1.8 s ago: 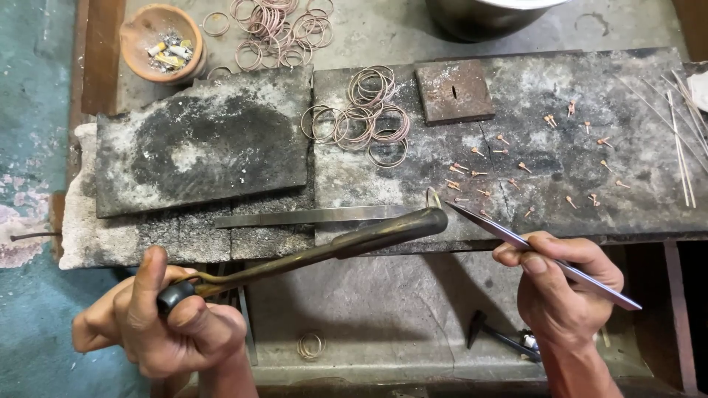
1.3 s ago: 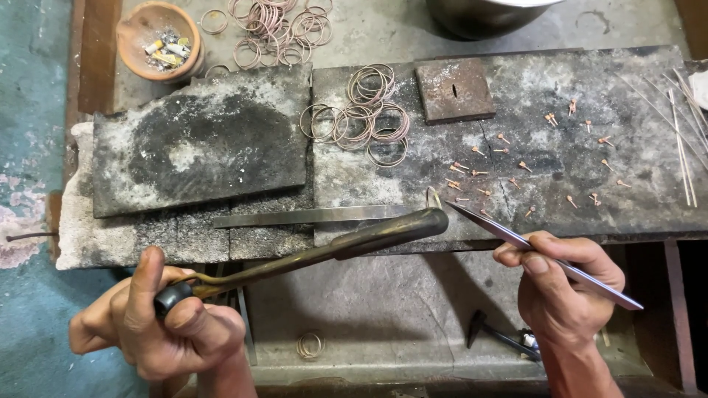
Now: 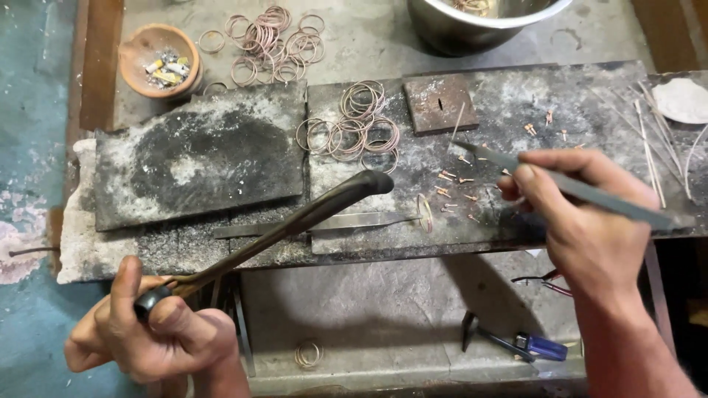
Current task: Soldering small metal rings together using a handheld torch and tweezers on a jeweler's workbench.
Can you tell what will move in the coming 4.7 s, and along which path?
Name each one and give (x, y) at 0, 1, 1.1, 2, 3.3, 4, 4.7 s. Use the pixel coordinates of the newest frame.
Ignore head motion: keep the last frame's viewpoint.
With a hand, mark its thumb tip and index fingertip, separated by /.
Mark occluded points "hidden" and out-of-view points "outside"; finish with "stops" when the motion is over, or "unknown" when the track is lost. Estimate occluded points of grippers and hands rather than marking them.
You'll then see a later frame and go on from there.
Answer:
brass gas torch: (271, 238) (268, 241) (267, 240) (272, 249) (309, 263) (311, 266) (314, 270)
pointed steel tweezers: (570, 186) (564, 274) (559, 274) (544, 260) (542, 257) (537, 263) (537, 255)
tiny copper pin: (447, 211) (447, 211) (448, 211) (427, 217) (441, 223) stops
left hand: (156, 310)/(130, 259) (161, 301)/(133, 253) (164, 293)/(134, 253) (161, 297)/(134, 251) (181, 308)/(161, 258) (184, 313)/(163, 261) (185, 314)/(162, 264)
right hand: (518, 162)/(522, 154) (529, 267)/(539, 255) (523, 266)/(534, 254) (500, 260)/(504, 245) (534, 260)/(537, 248) (525, 267)/(531, 250) (527, 261)/(531, 242)

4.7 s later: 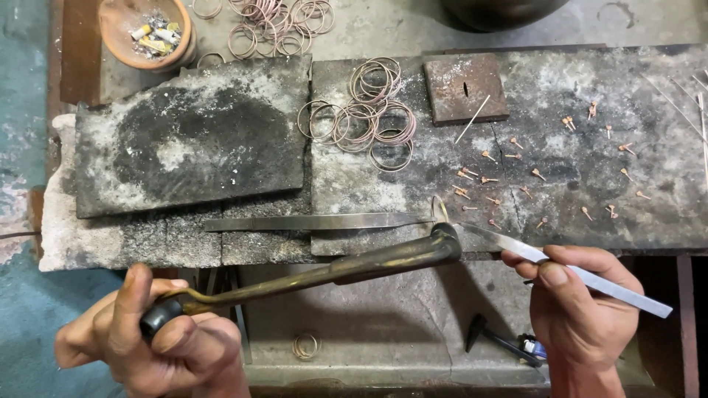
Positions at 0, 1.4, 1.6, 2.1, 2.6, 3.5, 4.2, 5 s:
brass gas torch: (313, 277) (309, 276) (308, 275) (308, 277) (307, 278) (307, 282) (307, 281) (278, 259)
left hand: (163, 331)/(140, 267) (164, 326)/(141, 265) (162, 326)/(140, 262) (160, 322)/(136, 262) (156, 324)/(139, 265) (160, 320)/(141, 267) (163, 325)/(140, 267) (147, 332)/(107, 275)

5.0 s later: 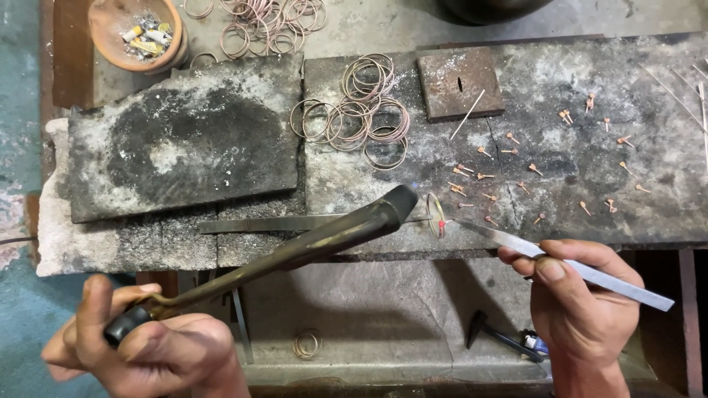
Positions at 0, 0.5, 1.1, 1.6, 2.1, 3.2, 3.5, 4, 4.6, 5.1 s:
brass gas torch: (271, 261) (274, 260) (272, 268) (275, 270) (280, 279) (423, 139) (413, 134) (416, 143) (416, 137) (327, 165)
pointed steel tweezers: (562, 263) (567, 263) (566, 267) (567, 269) (565, 268) (554, 308) (514, 329) (545, 316) (546, 269) (508, 351)
left hand: (137, 338)/(98, 281) (132, 334)/(99, 275) (145, 323)/(141, 283) (154, 307)/(145, 283) (177, 314)/(153, 294) (335, 255)/(317, 229) (327, 255)/(316, 222) (334, 242)/(324, 218) (337, 240)/(326, 212) (249, 298)/(191, 273)
right hand: (548, 269)/(556, 248) (566, 266)/(561, 243) (562, 274)/(562, 253) (562, 278)/(563, 257) (561, 274)/(560, 254) (512, 280)/(515, 267) (486, 296)/(499, 280) (529, 297)/(522, 280) (517, 253)/(508, 244) (492, 336)/(502, 315)

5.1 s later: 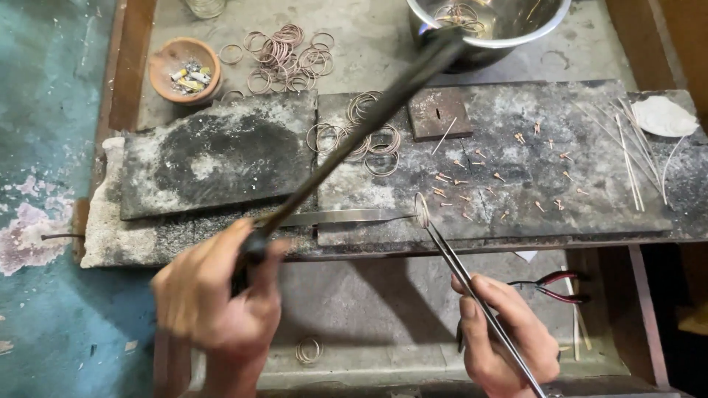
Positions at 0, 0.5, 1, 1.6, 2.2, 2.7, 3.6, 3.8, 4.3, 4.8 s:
brass gas torch: (343, 153) (318, 243) (312, 255) (284, 230) (311, 243) (308, 243) (311, 242) (310, 241) (278, 216) (304, 129)
pointed steel tweezers: (483, 310) (469, 313) (470, 310) (547, 187) (531, 251) (523, 252) (521, 252) (521, 252) (537, 171) (517, 254)
short silver solder wire: (444, 136) (444, 136) (444, 136) (444, 136) (454, 189) hidden hidden hidden (443, 135) (443, 136)
left hand: (283, 249)/(240, 229) (224, 297)/(201, 273) (218, 298)/(193, 273) (171, 293)/(147, 251) (196, 293)/(166, 244) (198, 285)/(168, 236) (200, 279)/(172, 235) (199, 278)/(169, 233) (190, 267)/(158, 243) (251, 208)/(215, 198)
right hand: (471, 300)/(477, 281) (455, 298)/(460, 288) (459, 297)/(464, 289) (511, 172)/(515, 159) (516, 253)/(524, 235) (509, 262)/(520, 241) (510, 262)/(520, 243) (508, 261)/(517, 242) (501, 155)/(503, 152) (504, 245)/(495, 239)

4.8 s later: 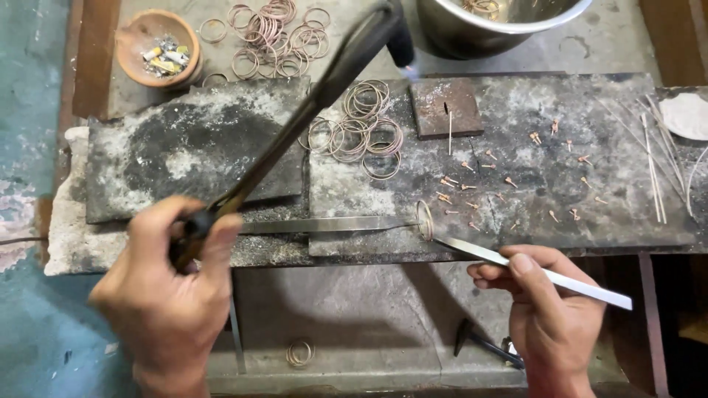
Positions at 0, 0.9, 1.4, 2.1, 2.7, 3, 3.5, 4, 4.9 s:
brass gas torch: (297, 127) (407, 122) (255, 135) (216, 223) (296, 274) (313, 279) (290, 271) (308, 281) (314, 281)
pointed steel tweezers: (531, 271) (541, 269) (538, 294) (538, 285) (533, 287) (530, 295) (519, 299) (552, 277) (534, 280)
tiny copper pin: (450, 212) (450, 212) (451, 216) (437, 227) (451, 225) (449, 229) (446, 214) (451, 226) (442, 231)
left hand: (234, 221)/(193, 208) (336, 212)/(322, 210) (238, 268)/(190, 246) (150, 321)/(114, 297) (161, 337)/(136, 284) (185, 333)/(158, 282) (174, 329)/(138, 278) (183, 333)/(147, 279) (187, 333)/(153, 281)
right hand: (518, 260)/(507, 252) (526, 259)/(514, 249) (509, 278)/(523, 266) (509, 276)/(519, 262) (529, 288)/(530, 270) (521, 292)/(529, 287) (494, 282)/(511, 286) (531, 280)/(542, 259) (520, 284)/(531, 269)

